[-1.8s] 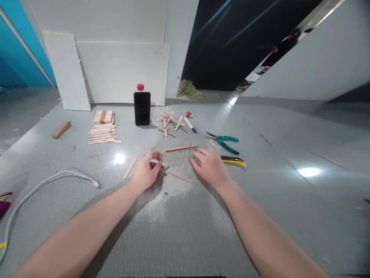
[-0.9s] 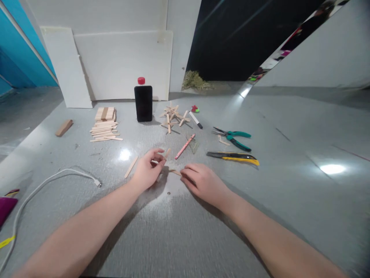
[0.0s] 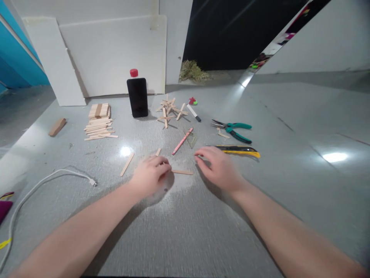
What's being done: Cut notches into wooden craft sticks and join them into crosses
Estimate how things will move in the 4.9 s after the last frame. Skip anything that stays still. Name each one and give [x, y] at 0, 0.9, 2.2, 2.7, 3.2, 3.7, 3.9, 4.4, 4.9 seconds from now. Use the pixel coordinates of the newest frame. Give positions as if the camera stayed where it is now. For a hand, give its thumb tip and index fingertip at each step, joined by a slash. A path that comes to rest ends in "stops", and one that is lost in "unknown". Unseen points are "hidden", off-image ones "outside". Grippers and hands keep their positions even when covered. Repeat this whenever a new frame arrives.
clear plastic triangle ruler: [190, 139] [190, 143] [183, 188] [179, 177] [172, 178] stops
plain wooden craft stick: [182, 172] [185, 181] [182, 189] [182, 189] [181, 184] [177, 180] stops
left hand: [171, 174]/[170, 169] [181, 196]/[184, 179] [173, 177]/[169, 172] [174, 180]/[177, 177] [165, 172]/[172, 170] [171, 178]/[175, 175] [175, 183]/[174, 178] [178, 195]/[177, 174] [181, 197]/[177, 175]
right hand: [198, 158]/[191, 158] [185, 159]/[184, 149] [185, 177]/[179, 183] [188, 175]/[178, 178] [182, 196]/[181, 184] [178, 194]/[176, 177] [178, 193]/[177, 179] [177, 192]/[177, 179] [184, 189]/[176, 178]

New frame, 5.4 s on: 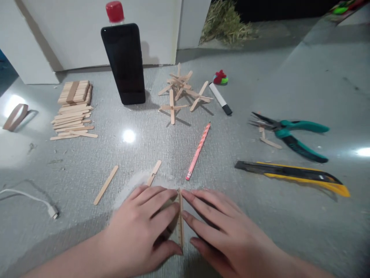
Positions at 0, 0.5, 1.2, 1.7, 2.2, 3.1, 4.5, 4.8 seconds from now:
pink pencil: [198, 151] [198, 151] [198, 151] [198, 151] [198, 151] [198, 151] [280, 247] [275, 249]
left hand: [185, 251]/[182, 209] [186, 250]/[181, 207] [185, 249]/[182, 207] [186, 253]/[182, 208] [183, 248]/[181, 209] [178, 244]/[177, 208] [187, 252]/[181, 204] [187, 250]/[182, 204]
right hand: [196, 238]/[181, 219] [199, 235]/[181, 219] [203, 239]/[183, 228] [204, 239]/[183, 229] [200, 235]/[184, 230] [212, 180]/[191, 167] [197, 214]/[209, 226] [199, 220]/[212, 232]

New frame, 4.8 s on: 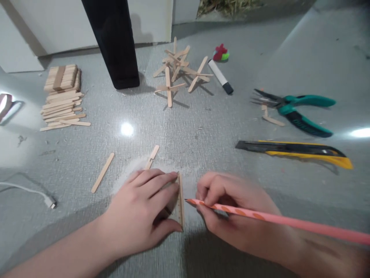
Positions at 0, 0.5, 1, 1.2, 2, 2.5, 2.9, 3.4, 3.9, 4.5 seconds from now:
pink pencil: [277, 220] [273, 233] [257, 232] [259, 232] stops
left hand: [187, 229]/[181, 187] [186, 226]/[182, 189] [183, 219]/[182, 189] [184, 219]/[182, 188] [183, 219]/[182, 189] [182, 219]/[182, 188] [183, 219]/[183, 188] [182, 217]/[182, 189] [183, 218]/[182, 189] [182, 220]/[182, 190]
right hand: [199, 200]/[212, 210] [199, 200]/[214, 214] [200, 201]/[219, 215] [199, 203]/[218, 215] [202, 203]/[220, 216] [199, 201]/[217, 215] [201, 202]/[219, 214] [201, 201]/[219, 213] [200, 202]/[217, 213] [202, 202]/[220, 212]

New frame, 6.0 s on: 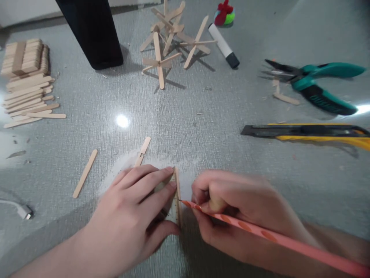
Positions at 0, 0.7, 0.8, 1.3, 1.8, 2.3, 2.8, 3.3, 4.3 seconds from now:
right hand: [199, 204]/[224, 220] [200, 202]/[223, 219] [199, 203]/[221, 220] [198, 205]/[224, 222] [199, 200]/[221, 217] [198, 201]/[219, 215] [200, 203]/[223, 220] [202, 201]/[226, 218] [200, 203]/[215, 218]

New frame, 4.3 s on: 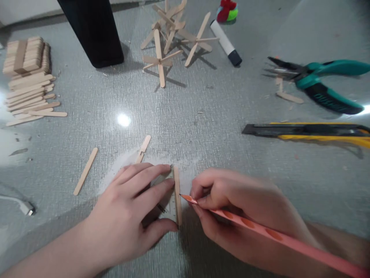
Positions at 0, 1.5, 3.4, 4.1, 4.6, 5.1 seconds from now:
pink pencil: [275, 236] [252, 242] [236, 245] [236, 244] [235, 244] [269, 230]
left hand: [179, 221]/[176, 185] [178, 215]/[177, 181] [178, 216]/[176, 179] [177, 216]/[175, 180] [178, 217]/[175, 181] [177, 212]/[175, 181]
right hand: [200, 202]/[214, 216] [203, 192]/[192, 201] [197, 197]/[180, 192] [199, 198]/[181, 195] [200, 199]/[184, 199] [197, 196]/[212, 211]

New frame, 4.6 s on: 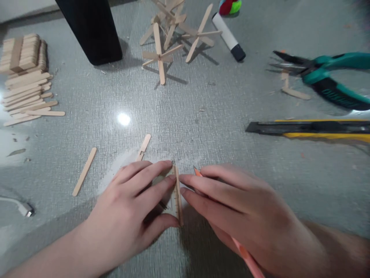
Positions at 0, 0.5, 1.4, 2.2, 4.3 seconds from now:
pink pencil: [239, 248] [276, 234] [276, 235] [274, 231] [272, 230]
left hand: [179, 218]/[176, 181] [178, 213]/[176, 181] stops
right hand: [202, 200]/[185, 200] [198, 197]/[214, 213] [197, 196]/[220, 217] [196, 193]/[217, 212] [194, 195]/[214, 214]

